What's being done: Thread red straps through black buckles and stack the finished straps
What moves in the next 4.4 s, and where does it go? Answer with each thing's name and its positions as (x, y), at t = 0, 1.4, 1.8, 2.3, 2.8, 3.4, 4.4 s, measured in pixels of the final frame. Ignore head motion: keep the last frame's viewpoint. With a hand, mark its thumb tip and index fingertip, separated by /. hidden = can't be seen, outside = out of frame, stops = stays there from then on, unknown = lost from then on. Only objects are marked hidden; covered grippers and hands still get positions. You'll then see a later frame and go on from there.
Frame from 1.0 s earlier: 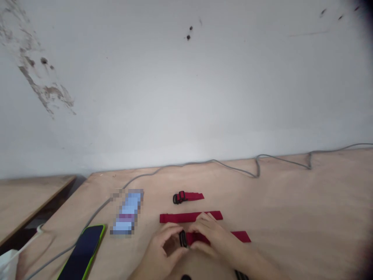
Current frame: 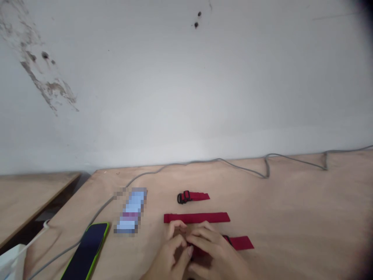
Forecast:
red strap: (201, 250) (194, 243) (192, 243) (197, 252) (192, 244) (189, 244) (195, 237)
black rectangular slider buckle: (227, 241) (193, 244) (191, 243) (187, 243) (190, 243) (190, 244) (193, 236)
left hand: (190, 245)/(191, 254) (190, 248)/(185, 242) (192, 251)/(196, 237) (188, 246)/(191, 235) (188, 251)/(195, 242) (184, 242)/(188, 240) (190, 245)/(193, 229)
right hand: (191, 258)/(179, 241) (194, 252)/(192, 241) (196, 243)/(202, 250) (200, 255)/(204, 253) (195, 242)/(208, 255) (197, 241)/(200, 262) (203, 242)/(202, 240)

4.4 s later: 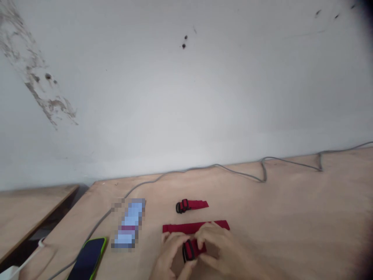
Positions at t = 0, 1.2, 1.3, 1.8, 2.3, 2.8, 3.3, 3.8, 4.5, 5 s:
red strap: (195, 249) (194, 204) stops
red strap: (195, 227) (194, 229) (194, 229) (192, 229) (186, 265) (186, 261) (191, 269) (194, 272) (193, 275) outside
black rectangular slider buckle: (193, 248) (184, 203) stops
black rounded buckle: (185, 253) (179, 207) stops
black rectangular slider buckle: hidden outside outside outside outside (242, 267) (219, 247) (210, 258) (200, 256) (207, 265)
left hand: (190, 258)/(192, 240) (171, 234)/(173, 239) (171, 235)/(175, 235) (169, 227)/(174, 230) (168, 279)/(175, 263) (204, 256)/(203, 250) (203, 260)/(196, 257) (216, 275)/(212, 257) (206, 275)/(205, 245) outside/(211, 256)
right hand: (204, 254)/(202, 252) (215, 229)/(213, 225) (215, 229)/(211, 224) (214, 226)/(207, 225) outside/(246, 272) (241, 276)/(241, 267) (223, 252)/(214, 243) (215, 260)/(209, 253) outside/(216, 267) (214, 279)/(212, 279)

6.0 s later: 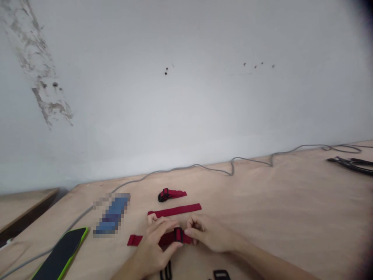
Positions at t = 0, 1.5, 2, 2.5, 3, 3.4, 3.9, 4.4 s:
red strap: (166, 239) (184, 230) (178, 237) (180, 240) (170, 246) (173, 245) (173, 244) (168, 246)
black rectangular slider buckle: (178, 236) (198, 225) (197, 225) (196, 226) (178, 243) (175, 244) (172, 243) (173, 236)
black rounded buckle: (166, 271) (156, 236) (163, 238) (164, 235) (162, 248) (160, 253) (163, 256) hidden
left hand: (177, 242)/(178, 225) (156, 244)/(158, 232) (164, 247)/(165, 232) (165, 239)/(162, 238) (152, 223)/(145, 242) (169, 235)/(165, 235) (170, 237)/(166, 240) (170, 256)/(174, 230)
right hand: (185, 230)/(191, 233) (188, 237)/(183, 229) (172, 244)/(164, 237) (171, 248)/(160, 231) (178, 260)/(167, 231) (179, 257)/(170, 243) (173, 256)/(166, 240) (175, 237)/(177, 240)

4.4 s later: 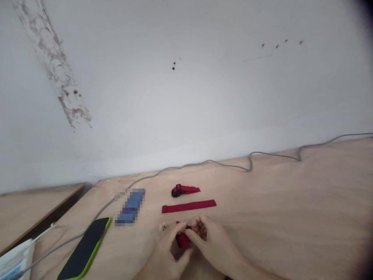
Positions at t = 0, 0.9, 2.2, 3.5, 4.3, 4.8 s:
red strap: (183, 239) (189, 249) (185, 238) (187, 188) stops
red strap: (189, 206) (189, 206) (189, 206) (187, 206) (190, 237) (178, 235)
black rectangular slider buckle: (188, 229) (183, 231) (187, 237) (178, 187) stops
black rounded buckle: hidden hidden (180, 241) (174, 191) stops
left hand: (186, 248)/(189, 224) (182, 230)/(185, 222) (186, 244)/(188, 225) (173, 209)/(172, 206) (189, 247)/(193, 229) (191, 237)/(195, 231)
right hand: (190, 231)/(192, 234) (192, 255)/(196, 250) (191, 234)/(196, 241) (201, 204)/(201, 200) (209, 237)/(204, 230) unknown

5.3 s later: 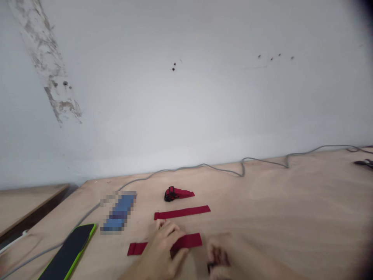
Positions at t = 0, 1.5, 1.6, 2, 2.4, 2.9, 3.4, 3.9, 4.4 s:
red strap: (169, 245) (174, 247) (174, 248) (176, 253) (176, 249) (175, 246) (200, 247) (193, 241) (195, 249)
black rectangular slider buckle: (212, 268) (182, 243) (183, 243) (189, 252) (186, 242) (184, 244) (220, 242) hidden hidden
black rounded buckle: hidden hidden hidden hidden hidden hidden outside (171, 235) (176, 244)
left hand: (184, 248)/(189, 241) (186, 252)/(187, 235) (186, 253)/(187, 237) (188, 263)/(190, 242) (184, 252)/(187, 234) (183, 256)/(182, 231) outside (172, 242)/(174, 229) (176, 251)/(177, 237)
right hand: (210, 270)/(210, 267) (196, 249)/(192, 243) (199, 253)/(194, 248) (191, 254)/(189, 250) (189, 240)/(189, 244) (194, 242)/(205, 246) (213, 237)/(211, 234) (184, 249)/(181, 240) (185, 255)/(172, 232)

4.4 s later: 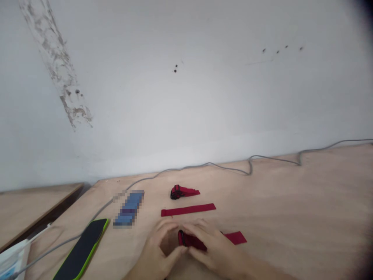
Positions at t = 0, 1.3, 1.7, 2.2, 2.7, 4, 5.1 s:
red strap: (199, 243) (194, 251) (193, 255) (185, 243) (192, 234) (188, 239) (188, 246)
black rectangular slider buckle: hidden (195, 248) (193, 254) (190, 240) (181, 239) (185, 236) (191, 243)
black rounded buckle: (181, 238) (188, 263) (185, 257) (181, 250) (177, 244) hidden hidden
left hand: (182, 245)/(182, 232) (190, 248)/(184, 243) (190, 251)/(186, 246) (186, 250)/(191, 235) (184, 243)/(187, 230) (187, 241)/(188, 234) (185, 252)/(189, 233)
right hand: (190, 249)/(177, 227) (191, 272)/(187, 244) (190, 274)/(185, 251) (194, 247)/(197, 252) (199, 230)/(203, 230) (192, 234)/(187, 243) (192, 232)/(192, 246)

